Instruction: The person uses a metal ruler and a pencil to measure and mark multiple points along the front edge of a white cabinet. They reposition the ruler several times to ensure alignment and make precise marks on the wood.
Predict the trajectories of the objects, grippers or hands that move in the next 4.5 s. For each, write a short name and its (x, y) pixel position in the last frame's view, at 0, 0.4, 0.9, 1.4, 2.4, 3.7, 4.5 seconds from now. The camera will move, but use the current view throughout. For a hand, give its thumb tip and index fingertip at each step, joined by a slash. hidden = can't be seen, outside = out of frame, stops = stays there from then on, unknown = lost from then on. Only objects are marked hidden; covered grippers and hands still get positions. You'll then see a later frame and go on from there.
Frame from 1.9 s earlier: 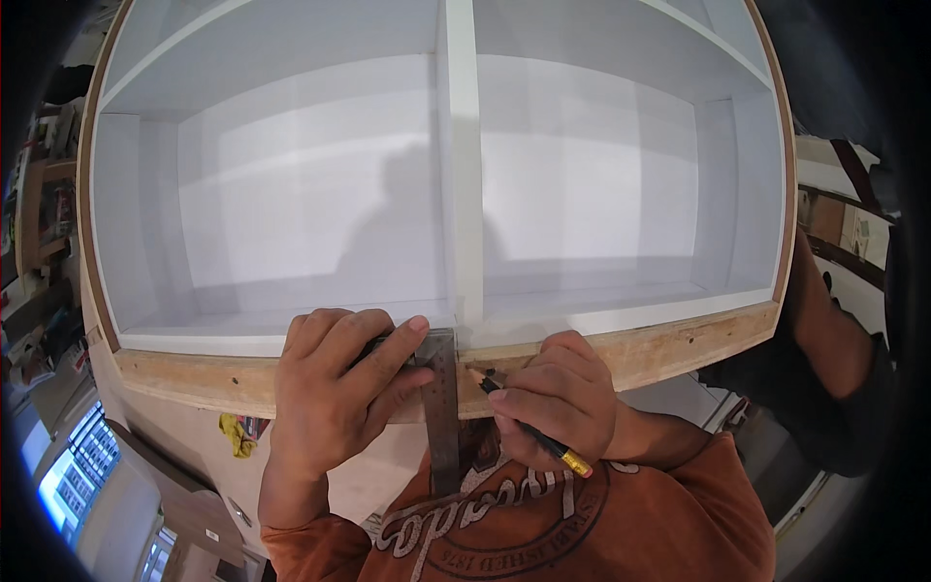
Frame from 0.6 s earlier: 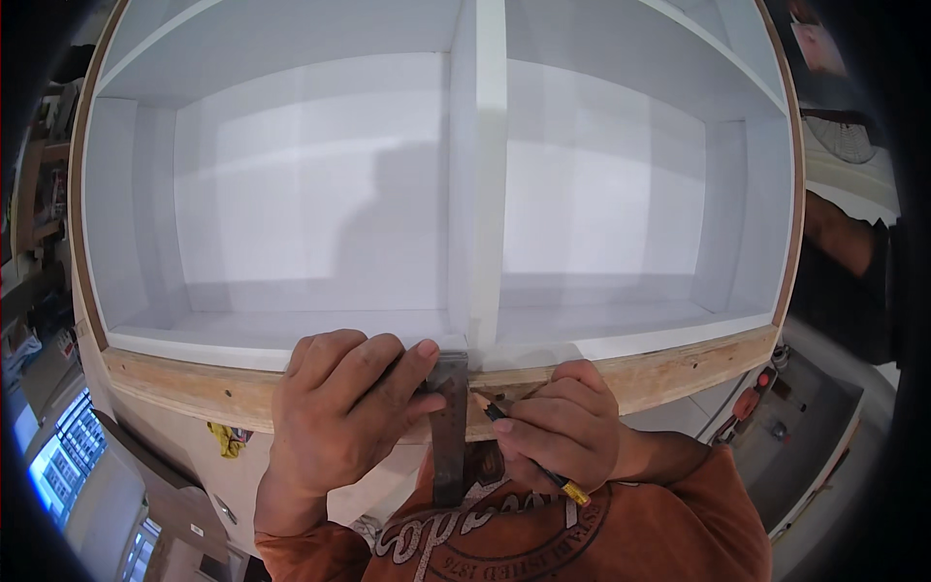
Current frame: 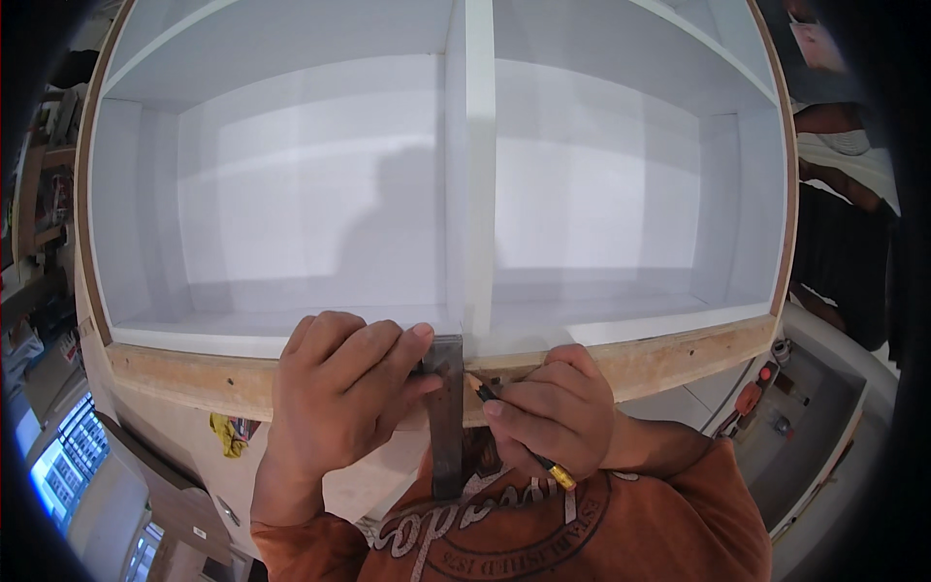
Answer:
metal try square ruler: (447, 403) (446, 408) (447, 391) (447, 389) (414, 468) (433, 394) (441, 386)
black pencil with yellow end: (519, 431) (508, 455) (503, 408) (505, 396) (528, 352) (547, 335) (503, 428)
left hand: (424, 383)/(423, 332) (428, 366)/(420, 323) (427, 346)/(419, 304) (431, 344)/(422, 307) (372, 478)/(350, 474) (400, 393)/(394, 374) (409, 380)/(407, 368)
right hand: (499, 424)/(489, 405) (493, 436)/(485, 432) (489, 395)/(482, 395) (482, 386)/(485, 383) (500, 381)/(517, 345) (513, 361)/(537, 307) (489, 428)/(485, 421)

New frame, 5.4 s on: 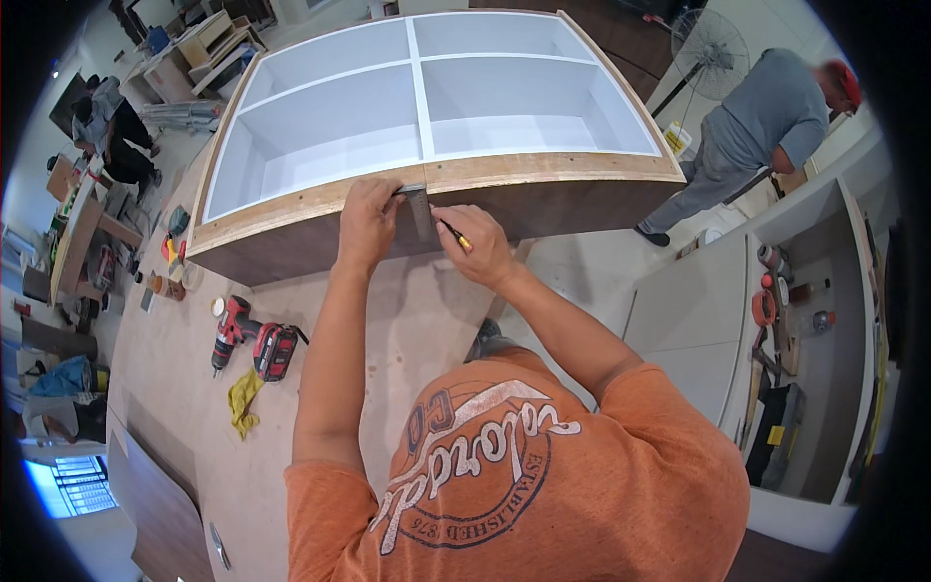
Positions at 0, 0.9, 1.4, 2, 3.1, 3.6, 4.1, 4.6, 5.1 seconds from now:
metal try square ruler: (420, 208) (419, 208) (420, 208) (416, 210) (465, 354) (443, 206) (440, 210) (438, 210) (443, 204)
black pencil with yellow end: (452, 231) (450, 230) (450, 236) (480, 203) (424, 344) (354, 337) (417, 341) (423, 335) (429, 247)
left hand: (400, 197)/(398, 184) (400, 199)/(398, 186) (401, 199)/(400, 187) (397, 199)/(395, 186) (432, 344)/(425, 331) (348, 361)/(347, 355) (419, 364)/(423, 351) (433, 351)/(432, 343) (450, 230)/(455, 244)
right hand: (443, 227)/(437, 213) (443, 227)/(437, 212) (444, 239)/(438, 222) (463, 203)/(457, 185) (448, 345)/(442, 332) (486, 193)/(488, 190) (474, 180)/(476, 173) stops

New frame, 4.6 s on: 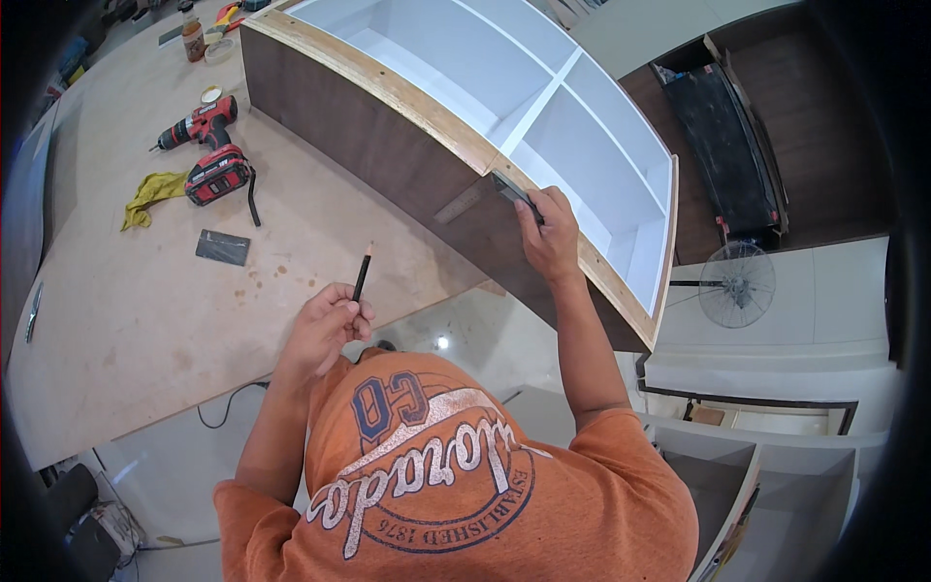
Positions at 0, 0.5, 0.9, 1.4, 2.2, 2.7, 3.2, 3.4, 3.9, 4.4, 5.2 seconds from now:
metal try square ruler: (470, 196) (474, 196) (476, 192) (480, 194) (474, 198) (473, 205) (468, 201) (479, 223) (485, 209) stops
black pencil with yellow end: (359, 282) (424, 216) (422, 208) (423, 208) (410, 233) (419, 237) (412, 228) (444, 241) (441, 228) stops
left hand: (356, 303)/(360, 296) (455, 220)/(446, 233) (454, 205)/(445, 221) (456, 208)/(447, 222) (410, 240)/(407, 254) (413, 246)/(416, 254) (412, 244)/(415, 243) (439, 248)/(439, 253) (440, 231)/(438, 244) stops
right hand: (520, 204)/(525, 200) (520, 205)/(526, 200) (517, 209)/(522, 194) (474, 210)/(507, 173) (461, 213)/(508, 177) (459, 221)/(504, 183) (453, 211)/(501, 178) (475, 221)/(530, 196) (479, 214)/(528, 183) (477, 215)/(526, 185) unknown

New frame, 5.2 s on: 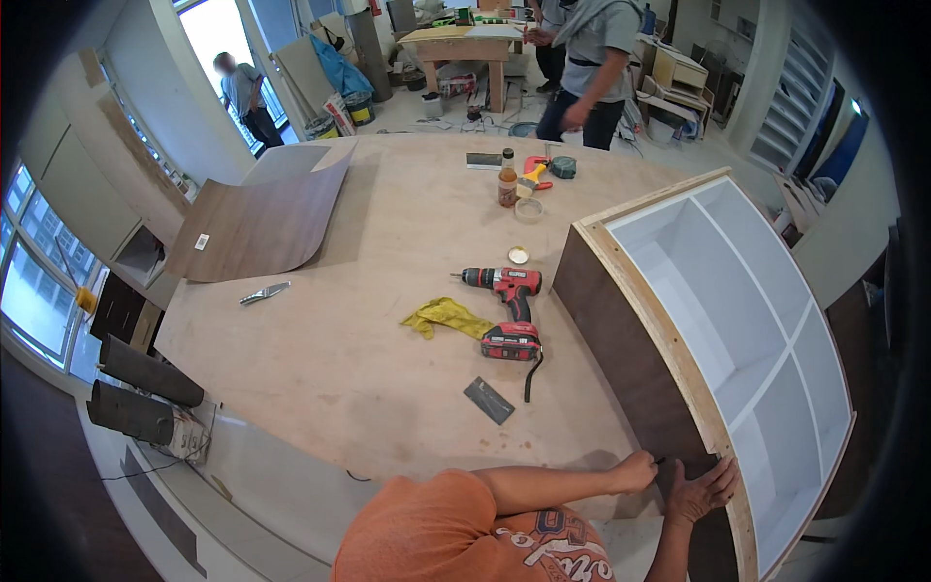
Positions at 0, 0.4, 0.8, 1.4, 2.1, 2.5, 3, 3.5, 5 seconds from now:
black pencil with yellow end: (658, 461) (658, 462) (648, 460) (646, 463) (644, 455) (647, 454) (645, 455) (679, 455) (694, 428)
left hand: (655, 465)/(646, 478) (657, 467)/(649, 476) (643, 469)/(637, 471) (645, 467)/(639, 476) (638, 463)/(632, 469) (639, 456)/(632, 461) (637, 460)/(631, 465) (670, 463)/(667, 470) (689, 441)/(691, 446)

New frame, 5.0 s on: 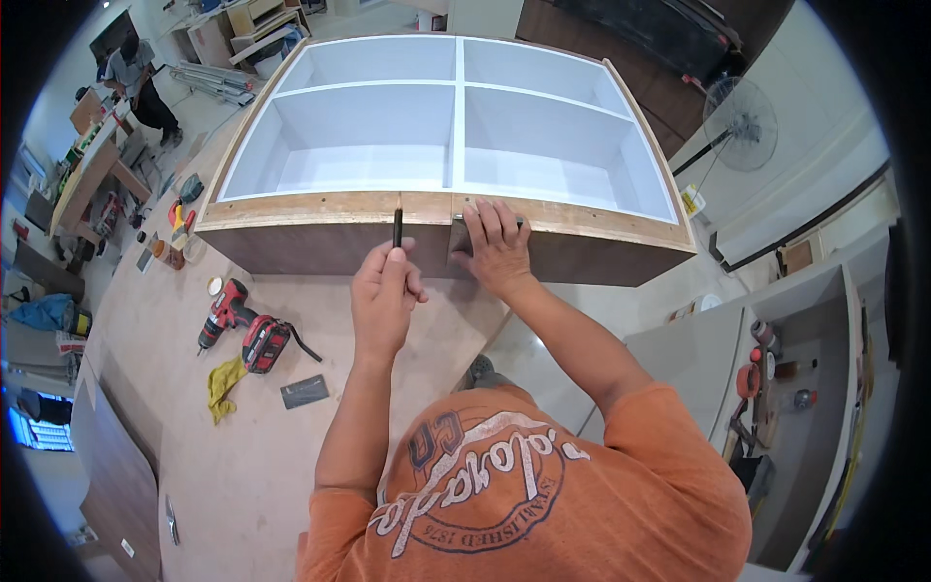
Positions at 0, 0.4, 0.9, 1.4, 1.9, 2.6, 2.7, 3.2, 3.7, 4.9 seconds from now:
metal try square ruler: (458, 236) (462, 237) (436, 361) (439, 372) (445, 317) (453, 261) stops
black pencil with yellow end: (397, 233) (348, 356) (402, 395) (401, 407) (416, 356) (406, 337) (402, 362) (403, 380) (409, 366) (407, 365)
left hand: (403, 245)/(420, 244) (358, 367)/(369, 362) (415, 397)/(410, 391) (414, 418)/(409, 414) (433, 355)/(426, 346) (426, 331)/(416, 317) (419, 356)/(412, 345) (420, 381)/(414, 374) (423, 369)/(419, 364) (421, 369)/(418, 366)
right hand: (459, 257)/(465, 211) (487, 234)/(482, 208) (454, 350)/(453, 329) (463, 359)/(464, 340) (471, 317)/(466, 298) (461, 284)/(469, 277) (462, 282)/(471, 280) (460, 278)/(468, 289) (460, 281)/(456, 281) (459, 279)/(455, 281)

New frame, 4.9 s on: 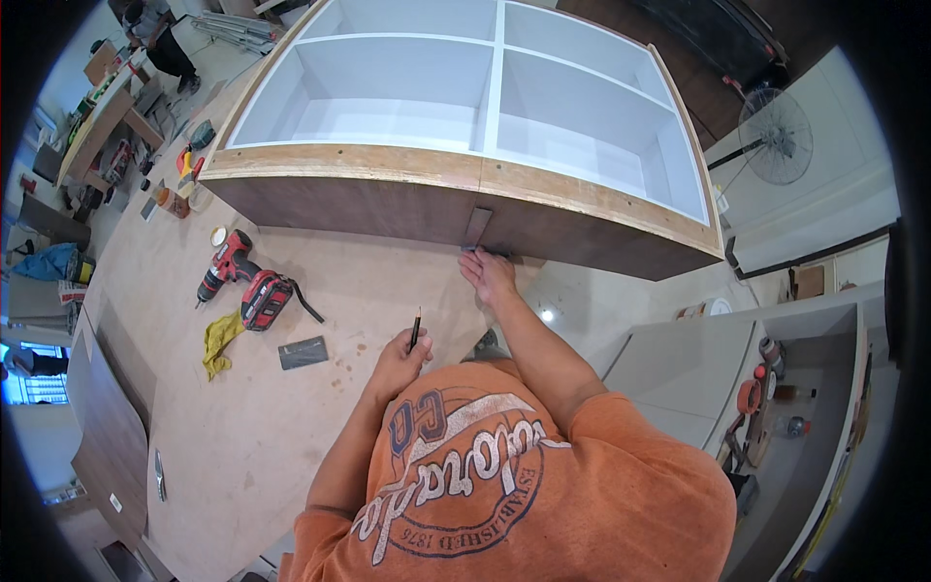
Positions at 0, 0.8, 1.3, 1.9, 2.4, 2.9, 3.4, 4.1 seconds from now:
black pencil with yellow end: (415, 333) (425, 314) (448, 277) (454, 259) (457, 255) (463, 245) (458, 253) (425, 297)
left hand: (429, 339)/(426, 334) (429, 320)/(433, 324) (446, 286)/(451, 292) (451, 267)/(457, 277) (457, 264)/(460, 276) (463, 256)/(469, 261) (457, 266)/(460, 275) (429, 315)/(435, 314)

